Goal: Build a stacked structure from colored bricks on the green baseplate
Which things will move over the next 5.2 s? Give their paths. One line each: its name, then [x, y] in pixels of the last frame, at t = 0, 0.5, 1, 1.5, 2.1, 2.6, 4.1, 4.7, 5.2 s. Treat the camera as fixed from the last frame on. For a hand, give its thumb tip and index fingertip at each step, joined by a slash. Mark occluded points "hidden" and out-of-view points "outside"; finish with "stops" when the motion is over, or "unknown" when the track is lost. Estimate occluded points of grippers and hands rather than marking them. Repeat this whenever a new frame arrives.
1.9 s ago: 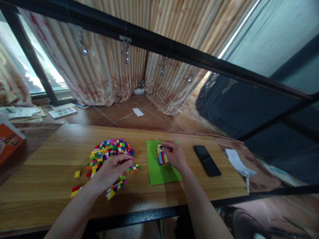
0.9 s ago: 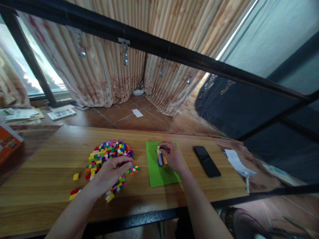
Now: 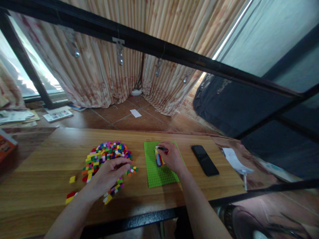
right hand: [159, 150]/[157, 147] [161, 150]/[156, 148] [161, 150]/[157, 149] [161, 150]/[157, 149] [161, 151]/[157, 149] [162, 150]/[157, 149] [173, 139]/[168, 139] [133, 169]/[128, 169] [125, 177]/[123, 177]

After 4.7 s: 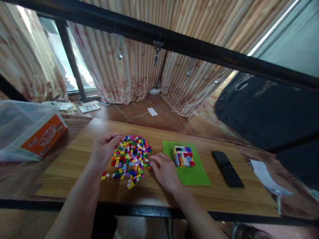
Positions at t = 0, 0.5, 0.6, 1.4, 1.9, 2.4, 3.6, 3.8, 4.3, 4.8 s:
right hand: [152, 162]/[148, 161] [144, 168]/[142, 168] [145, 166]/[143, 166] [179, 148]/[176, 146] [176, 150]/[174, 148] [176, 149]/[176, 144] [194, 146]/[190, 145] [172, 156]/[168, 155] [154, 169]/[152, 166] [155, 165]/[151, 165]

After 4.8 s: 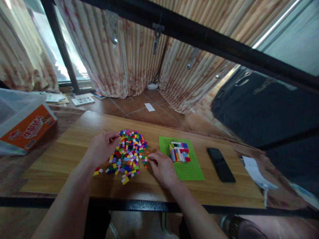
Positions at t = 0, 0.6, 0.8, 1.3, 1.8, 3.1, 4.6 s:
small white brick: hidden hidden hidden [161, 145] [173, 143] hidden hidden
left hand: [119, 139]/[121, 137] [120, 139]/[121, 138] [120, 139]/[121, 139] [120, 140]/[121, 139] [121, 140]/[121, 140] [120, 140]/[121, 141] [110, 140]/[110, 143]
right hand: [151, 161]/[146, 160] [152, 156]/[147, 155] [148, 153]/[145, 153] [162, 147]/[157, 144] [174, 147]/[171, 146] [185, 141]/[183, 139] [143, 162]/[138, 160]

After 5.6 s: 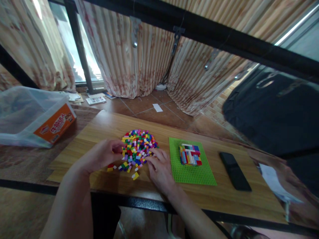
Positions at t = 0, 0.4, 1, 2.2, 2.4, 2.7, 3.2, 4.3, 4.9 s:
lavender brick: hidden hidden [151, 149] [166, 149] [181, 148] [186, 150] [188, 147] [189, 149] [187, 151]
left hand: [126, 156]/[127, 154] [123, 159]/[124, 157] [152, 154]/[148, 148] [163, 149]/[159, 147] [163, 148]/[159, 146] [160, 149]/[157, 146] unknown
right hand: [150, 161]/[144, 160] [149, 161]/[143, 160] [151, 153]/[149, 152] [167, 152]/[164, 150] [182, 151]/[180, 147] [187, 153]/[185, 151] [189, 149]/[187, 147] [191, 151]/[188, 148] [188, 154]/[186, 151]

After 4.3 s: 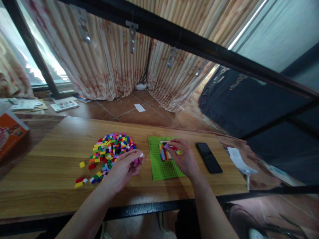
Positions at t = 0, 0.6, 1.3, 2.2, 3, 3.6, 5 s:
small yellow brick: hidden hidden hidden hidden [132, 156] [139, 159] [135, 167]
magenta brick: [136, 161] [138, 162] [137, 163] [137, 162] [136, 157] [143, 158] [150, 152]
left hand: [143, 154]/[142, 160] [145, 154]/[143, 161] [145, 155]/[143, 160] [144, 154]/[143, 161] [136, 151]/[142, 148] [143, 154]/[144, 154] [146, 156]/[146, 156]
right hand: [168, 148]/[165, 146] [167, 151]/[165, 148] [166, 150]/[164, 148] [166, 146]/[170, 141] [168, 144]/[166, 140] [141, 161]/[138, 154] [151, 156]/[150, 150]

